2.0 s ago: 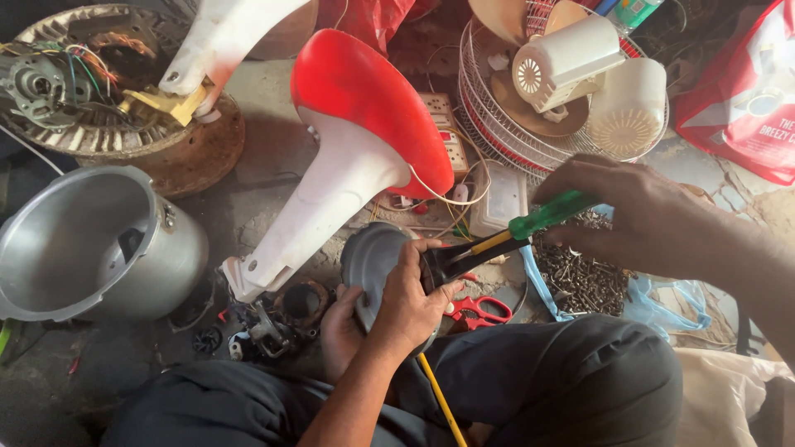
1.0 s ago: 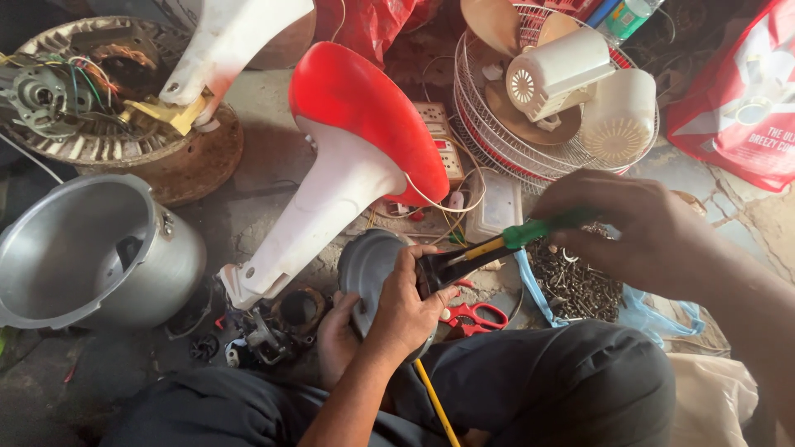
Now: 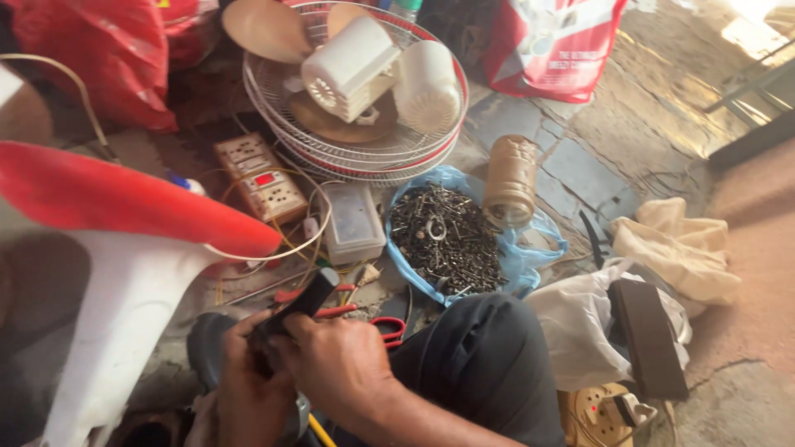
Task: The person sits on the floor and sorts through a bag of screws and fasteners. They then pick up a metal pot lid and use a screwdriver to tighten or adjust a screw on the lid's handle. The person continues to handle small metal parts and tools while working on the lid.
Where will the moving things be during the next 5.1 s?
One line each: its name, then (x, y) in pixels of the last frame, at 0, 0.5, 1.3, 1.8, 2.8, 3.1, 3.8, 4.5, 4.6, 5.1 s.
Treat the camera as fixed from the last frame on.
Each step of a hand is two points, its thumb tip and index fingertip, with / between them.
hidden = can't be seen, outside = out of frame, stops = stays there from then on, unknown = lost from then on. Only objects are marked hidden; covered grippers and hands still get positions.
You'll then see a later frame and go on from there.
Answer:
green-handled screwdriver with yellow shaft: (332, 345) (329, 372) stops
metal pot lid with black handle: (242, 366) (248, 361) (244, 348) (260, 356) (251, 359) (250, 351) (241, 377) (258, 360) stops
small metal screw: hidden hidden hidden hidden hidden hidden hidden (336, 329) (351, 328) (277, 443)
left hand: (296, 349)/(267, 318) (288, 354)/(249, 324) (270, 347)/(234, 316) (299, 344)/(264, 309) (270, 405)/(258, 357) (249, 431)/(237, 363) (203, 361)/(192, 346) (314, 349)/(326, 324) (319, 338)/(344, 315) outside/(248, 408)
right hand: (276, 340)/(297, 340) (364, 323)/(372, 315) (598, 242)/(590, 228) (331, 298)/(327, 271) (271, 380)/(268, 353) (266, 376)/(269, 347) (459, 256)/(457, 251) (450, 256)/(447, 263) (415, 293)/(412, 297) (425, 277)/(409, 266)

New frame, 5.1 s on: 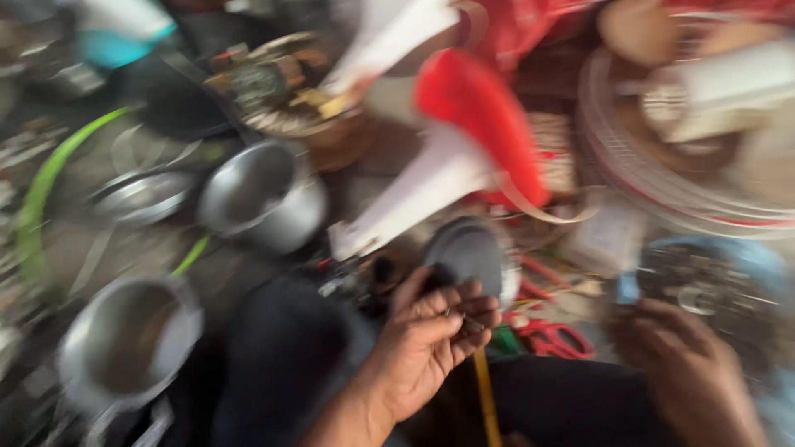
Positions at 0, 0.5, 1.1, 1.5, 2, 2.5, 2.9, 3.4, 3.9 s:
left hand: (444, 311)/(466, 287) (243, 414)/(245, 405) (422, 265)/(442, 263) (422, 261)/(444, 263) (423, 264)/(449, 266) (427, 261)/(451, 262) (425, 254)/(453, 263) (422, 255)/(442, 264) (429, 270)/(440, 276)

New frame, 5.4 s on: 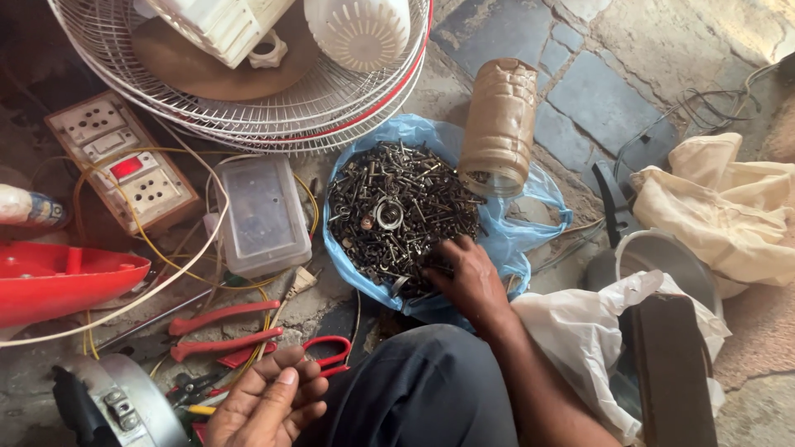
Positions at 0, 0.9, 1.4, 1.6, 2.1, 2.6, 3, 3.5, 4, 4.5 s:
small metal screw: (298, 365) (284, 384) (292, 384) (291, 383) (294, 364) (295, 364) (356, 363) (284, 377) (271, 358) hidden
left hand: (287, 381)/(297, 356) (292, 394)/(299, 358) (298, 391)/(304, 361) (299, 391)/(305, 360) (293, 372)/(298, 353) (284, 363)/(294, 358) (344, 374)/(337, 360) (275, 395)/(264, 389) (271, 371)/(254, 363) (226, 377)/(214, 378)
right hand: (427, 275)/(434, 253) (450, 259)/(453, 249) (432, 273)/(447, 254) (436, 261)/(441, 248) (437, 252)/(440, 243) (464, 238)/(466, 240) (428, 323)/(430, 320) (307, 377)/(287, 363) (311, 378)/(278, 360) (449, 252)/(441, 229)

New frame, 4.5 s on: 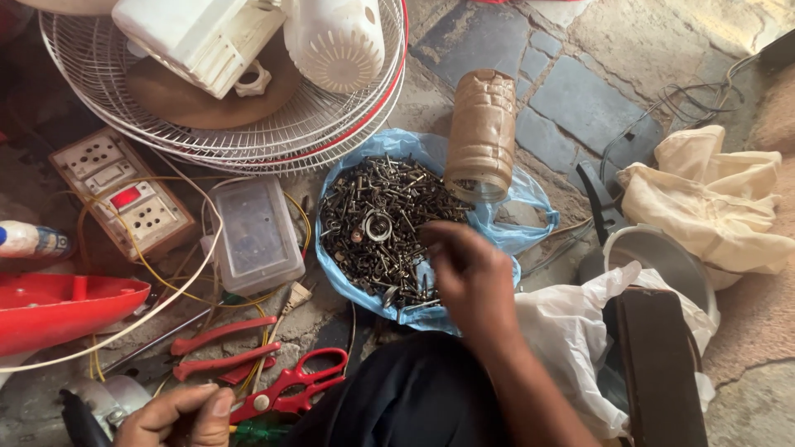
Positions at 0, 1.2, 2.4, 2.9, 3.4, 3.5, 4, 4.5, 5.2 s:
left hand: (228, 394)/(217, 395) (264, 397)/(250, 396) (286, 397)/(272, 394) (279, 402)/(267, 398) (288, 400)/(275, 396) (283, 401)/(271, 398) (285, 398)/(272, 395) (275, 403)/(262, 401) (287, 401)/(272, 398)
right hand: (435, 259)/(426, 238) (432, 260)/(429, 242) (422, 298)/(407, 262) (438, 274)/(434, 246) (415, 313)/(400, 282) (417, 313)/(402, 280) (424, 275)/(435, 241) (413, 299)/(405, 266) (417, 306)/(409, 284)

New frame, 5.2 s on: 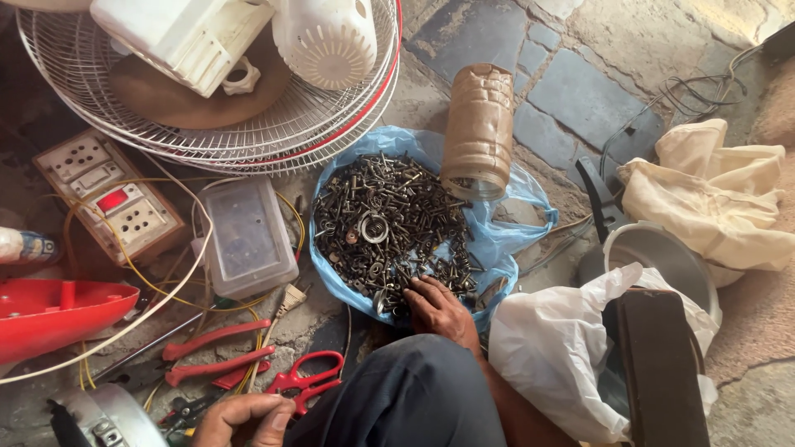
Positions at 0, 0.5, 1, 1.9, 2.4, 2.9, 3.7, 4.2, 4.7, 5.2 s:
right hand: (414, 307)/(406, 285) (441, 268)/(433, 247) (446, 281)/(429, 261) (417, 263)/(415, 254) (428, 277)/(409, 258) (405, 278)/(416, 243) (446, 249)/(445, 224) (433, 246)/(433, 237) (427, 239)/(430, 228) (434, 244)/(426, 230)

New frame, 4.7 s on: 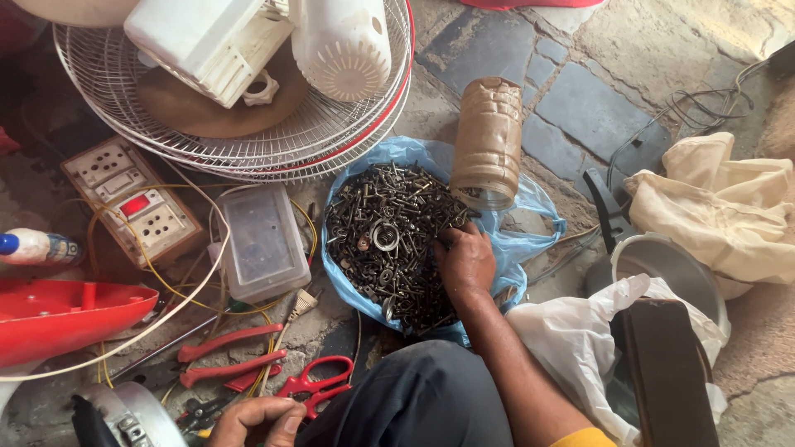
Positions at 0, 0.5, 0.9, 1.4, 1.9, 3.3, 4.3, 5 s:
left hand: (293, 408)/(279, 405) (294, 409)/(280, 405) (296, 407)/(280, 403) (342, 410)/(329, 398) outside/(320, 443) (286, 401)/(298, 401) (302, 397)/(310, 396) (297, 405)/(303, 402)
right hand: (435, 247)/(438, 236) (443, 252)/(435, 238) (437, 251)/(439, 240) (456, 258)/(459, 262) (354, 430)/(349, 422) (455, 251)/(471, 210) (422, 259)/(431, 233) (449, 254)/(442, 231)

